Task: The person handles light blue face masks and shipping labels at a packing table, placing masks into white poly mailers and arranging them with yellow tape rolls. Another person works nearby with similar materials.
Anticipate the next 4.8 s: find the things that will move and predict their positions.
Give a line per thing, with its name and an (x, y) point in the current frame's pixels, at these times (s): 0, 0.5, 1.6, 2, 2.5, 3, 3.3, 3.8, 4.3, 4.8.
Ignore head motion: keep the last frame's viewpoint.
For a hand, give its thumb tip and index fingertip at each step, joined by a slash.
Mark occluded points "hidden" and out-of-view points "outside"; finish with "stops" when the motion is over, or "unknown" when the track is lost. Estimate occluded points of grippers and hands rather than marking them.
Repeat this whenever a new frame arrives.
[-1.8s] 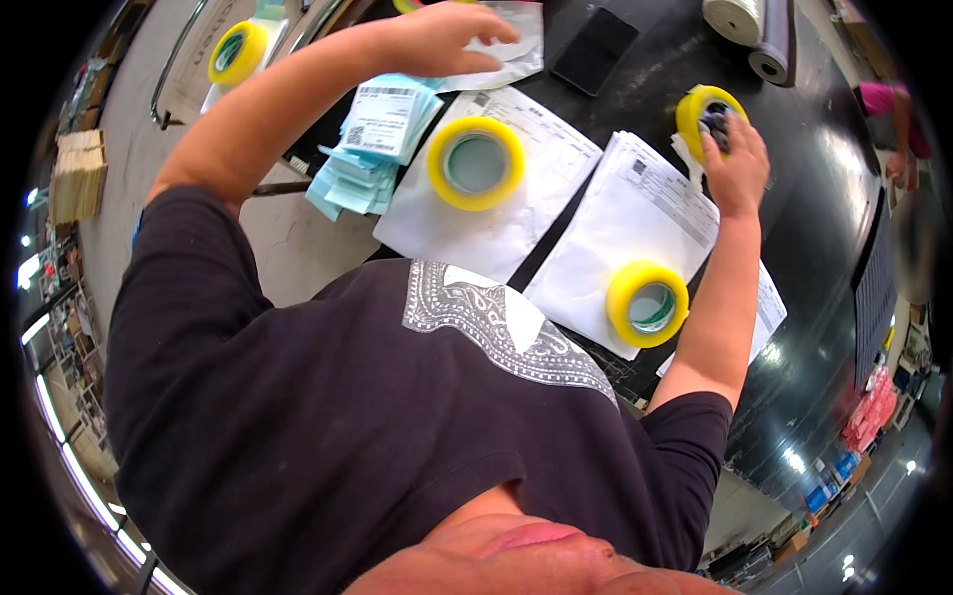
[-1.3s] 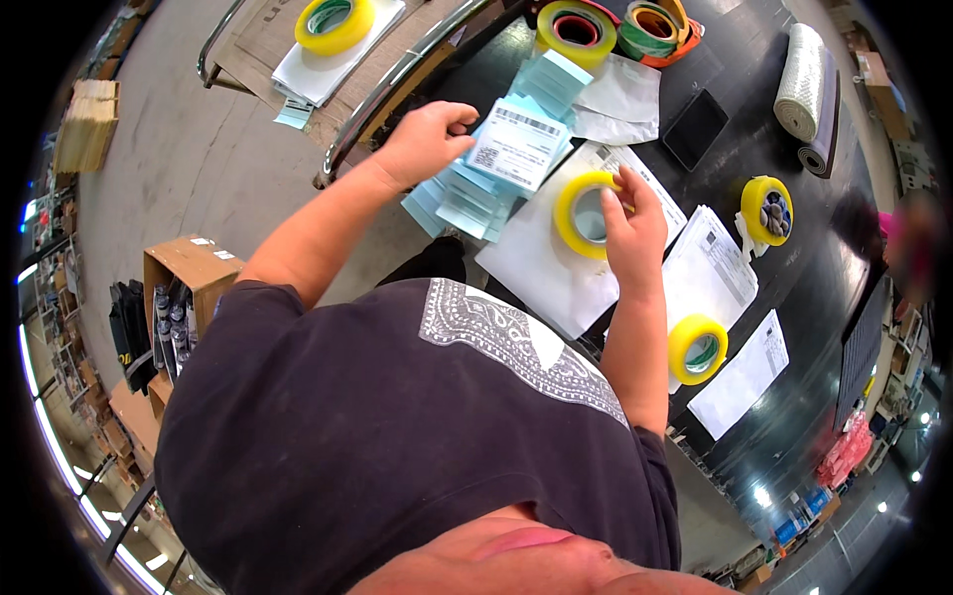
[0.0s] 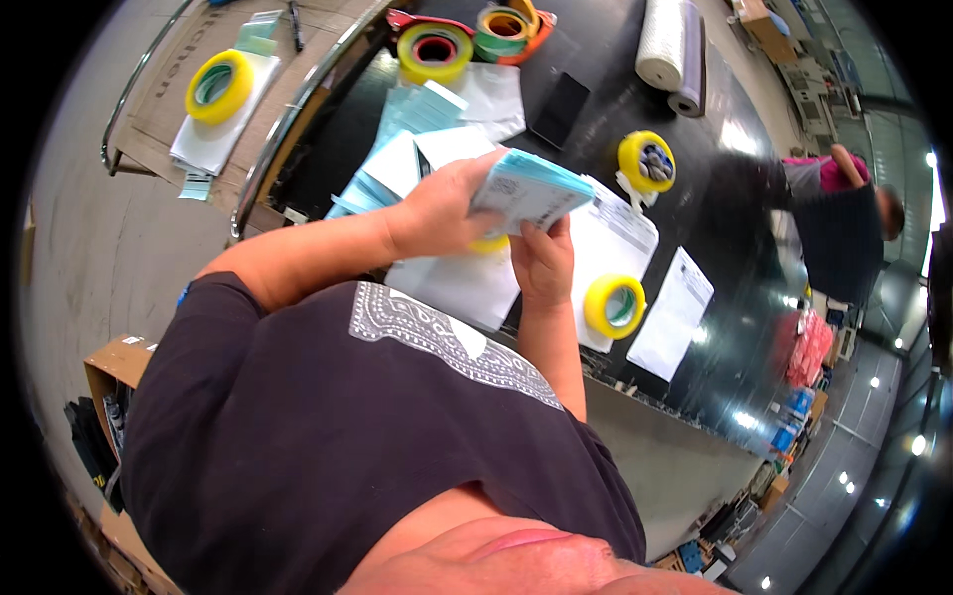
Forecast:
folded stack of shipping labels: (530, 190) (526, 213) (543, 158) (536, 169) (560, 171) (569, 171) (551, 163) (584, 180) (554, 175) (568, 180)
left hand: (496, 219)/(521, 165) (456, 239)/(472, 160) (508, 162)/(565, 98) (538, 130)/(542, 123) (427, 116)/(464, 74) (443, 102)/(477, 78) (541, 132)/(564, 105) (504, 115)/(518, 89) (564, 151)/(583, 120) (503, 121)/(508, 103)
right hand: (526, 227)/(547, 189) (570, 238)/(564, 234) (553, 175)/(533, 154) (554, 177)/(541, 158) (581, 185)/(573, 164) (585, 187)/(580, 168) (585, 172)/(572, 157) (595, 191)/(597, 177) (590, 180)/(581, 166) (587, 192)/(587, 179)

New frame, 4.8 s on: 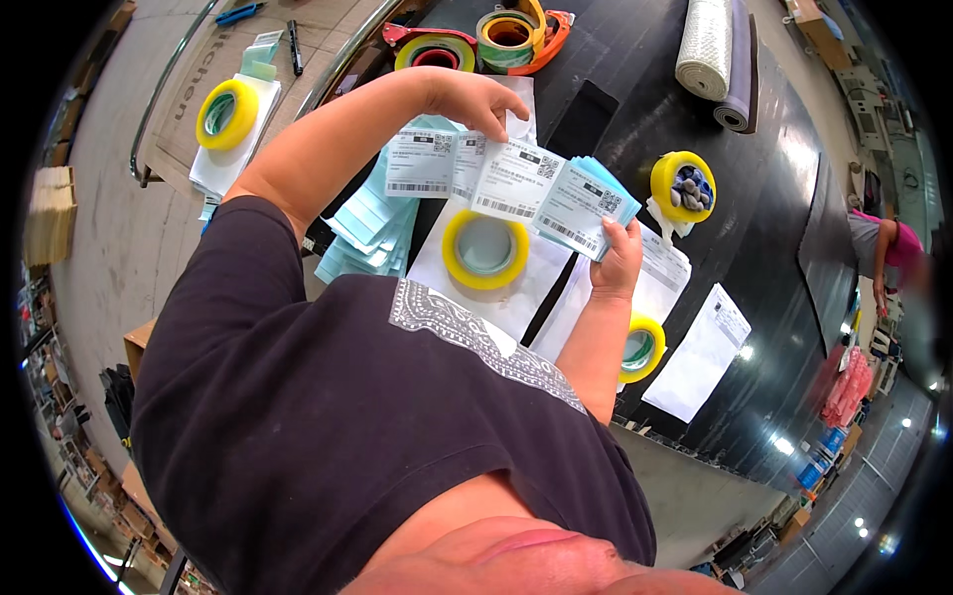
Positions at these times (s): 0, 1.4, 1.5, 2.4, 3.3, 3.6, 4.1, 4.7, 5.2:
folded stack of shipping labels: (585, 207) (587, 201) (579, 192) (608, 196) (633, 139) (587, 110) stops
black smartphone: (584, 119) (584, 119) (584, 119) (590, 113) (631, 115) (619, 129) stops
left hand: (507, 142)/(521, 118) (528, 165)/(557, 120) (539, 176)/(574, 131) (585, 135)/(572, 90) (636, 146)/(615, 87) (624, 133)/(626, 93) (426, 486)/(468, 529) (352, 195)/(360, 177) (369, 232)/(372, 176)
right hand: (610, 219)/(612, 203) (606, 213)/(613, 193) (599, 209)/(603, 186) (622, 207)/(634, 193) (638, 138)/(659, 135) (623, 176)/(648, 161) (528, 223)/(534, 199) (468, 241)/(467, 222) (402, 206)/(376, 174)

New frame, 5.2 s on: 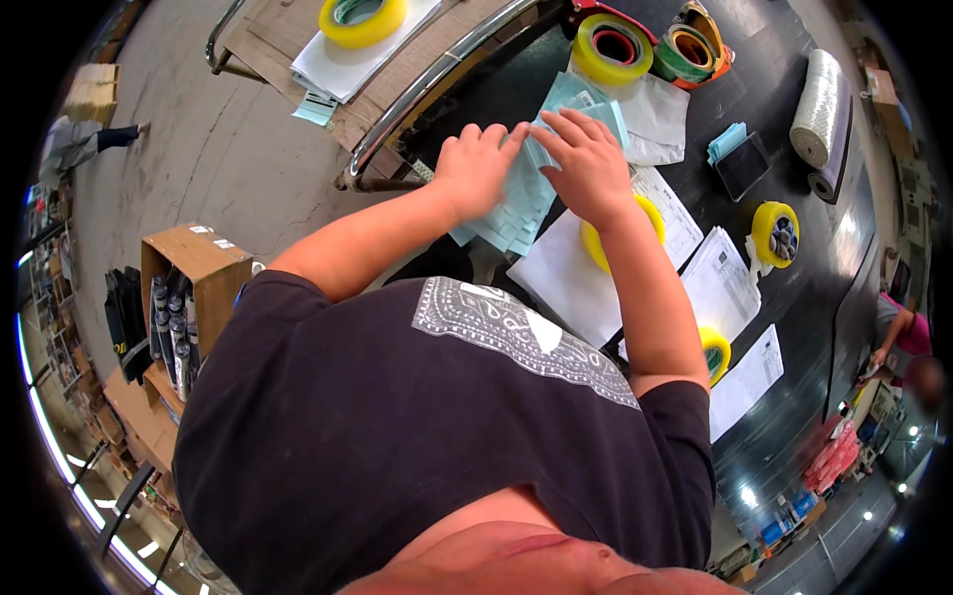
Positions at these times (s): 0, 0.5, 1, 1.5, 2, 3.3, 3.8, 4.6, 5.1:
bunch of light blue label strips: (554, 146) (571, 198) (665, 215) (611, 229) (593, 221) (639, 257) (631, 251) (632, 249) (593, 199)
left hand: (497, 185)/(519, 130) (491, 147)/(480, 114) (528, 149)/(518, 113) (524, 177)/(520, 105) (528, 171)/(523, 120) (535, 150)/(523, 109) (536, 177)/(516, 97) (515, 133)/(491, 95) (508, 129)/(506, 103)
right hand: (550, 171)/(538, 129) (591, 195)/(584, 191) (669, 229)/(666, 207) (626, 233)/(616, 206) (617, 223)/(606, 200) (651, 250)/(648, 218) (647, 244)/(649, 217) (650, 237)/(648, 213) (612, 185)/(602, 171)

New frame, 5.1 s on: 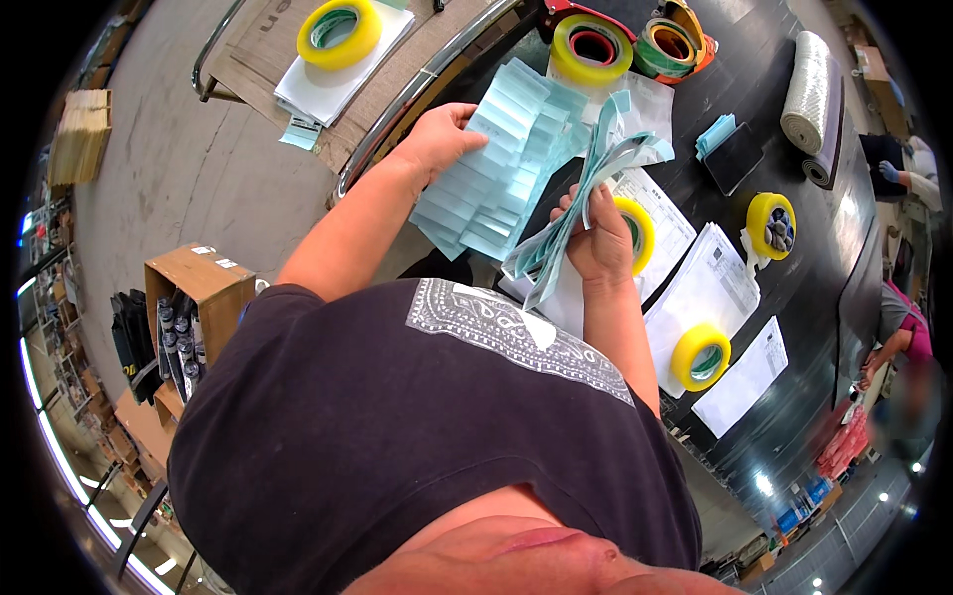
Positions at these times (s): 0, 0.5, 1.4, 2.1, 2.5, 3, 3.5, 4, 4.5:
bunch of light blue label strips: (578, 205) (587, 236) (629, 255) (613, 242) (652, 260) (660, 264) (669, 277) (664, 281) (654, 219)
left hand: (489, 141)/(487, 113) (582, 222)/(594, 198) (513, 212)/(530, 180) (550, 277)/(569, 273) (510, 121)/(491, 73) (513, 112)/(492, 67) (565, 143)/(570, 125) (574, 169)/(591, 145) (626, 191)/(654, 161)
right hand: (596, 190)/(586, 176) (605, 225)/(587, 196) (641, 246)/(634, 217) (632, 228)/(611, 209) (660, 246)/(657, 208) (673, 256)/(661, 208) (679, 270)/(660, 220) (674, 279)/(677, 246) (647, 237)/(650, 210)

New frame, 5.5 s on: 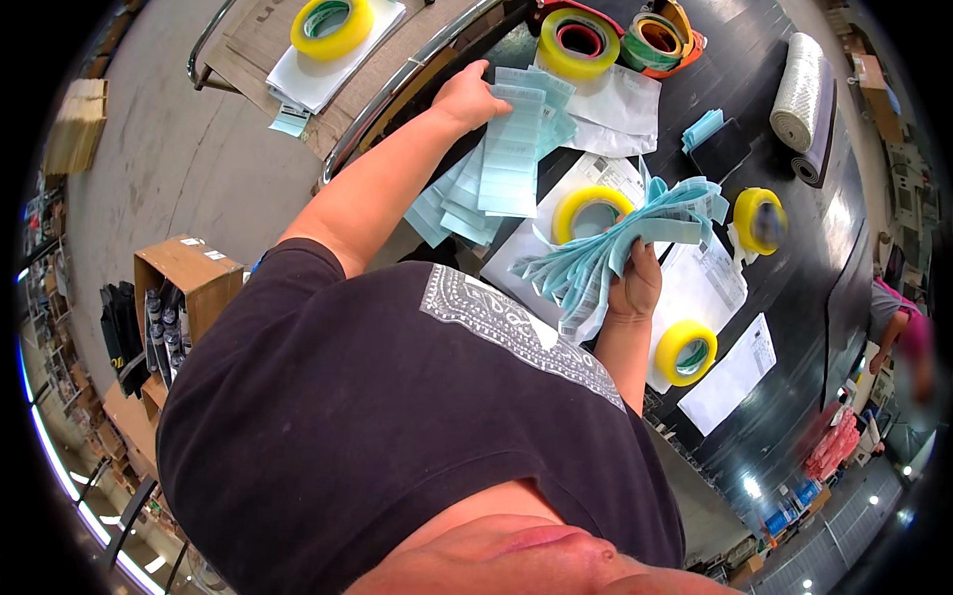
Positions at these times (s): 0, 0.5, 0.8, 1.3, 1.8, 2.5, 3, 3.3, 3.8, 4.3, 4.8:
bunch of light blue label strips: (625, 232) (620, 232) (623, 229) (619, 230) (602, 223) (619, 240) (616, 238) (617, 231) (592, 227) (638, 249) (616, 249)
left hand: (506, 110)/(481, 65) (488, 100)/(482, 74) (486, 94)/(485, 75) (487, 96)/(482, 79) (584, 161)/(590, 131) (479, 160)/(475, 133) (494, 146)/(492, 140) (495, 145)/(492, 142) (522, 183)/(533, 176) (477, 186)/(507, 135) (467, 155)/(477, 149)
right hand: (644, 241)/(633, 217) (638, 242)/(631, 217) (635, 241)/(628, 213) (634, 237)/(625, 212) (634, 222)/(616, 184) (641, 233)/(627, 192) (636, 234)/(621, 214) (630, 233)/(617, 217) (613, 212)/(601, 188) (654, 235)/(639, 194) (637, 248)/(630, 219)

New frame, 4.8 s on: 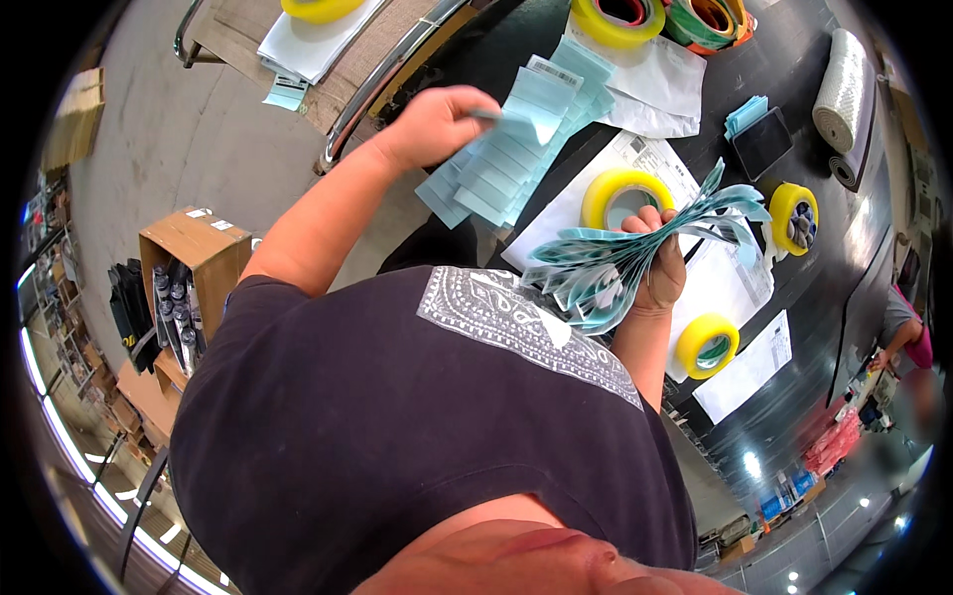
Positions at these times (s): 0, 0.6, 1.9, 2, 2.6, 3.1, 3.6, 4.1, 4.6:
bunch of light blue label strips: (651, 241) (654, 230) (641, 227) (640, 214) (648, 243) (649, 247) (656, 248) (666, 259) (640, 226)
left hand: (489, 127)/(501, 121) (452, 14)/(452, 6) (611, 131)/(633, 81) (639, 154)/(648, 102) (470, 178)/(519, 156) (489, 97)/(505, 82) (604, 99)/(627, 65) (524, 122)/(546, 80) (509, 100)/(519, 92)
right hand: (672, 242)/(668, 210) (677, 234)/(666, 210) (669, 227)/(668, 190) (658, 215)/(658, 178) (674, 224)/(658, 179) (673, 241)/(667, 206) (697, 247)/(668, 196) (691, 239)/(674, 197) (667, 224)/(663, 196)

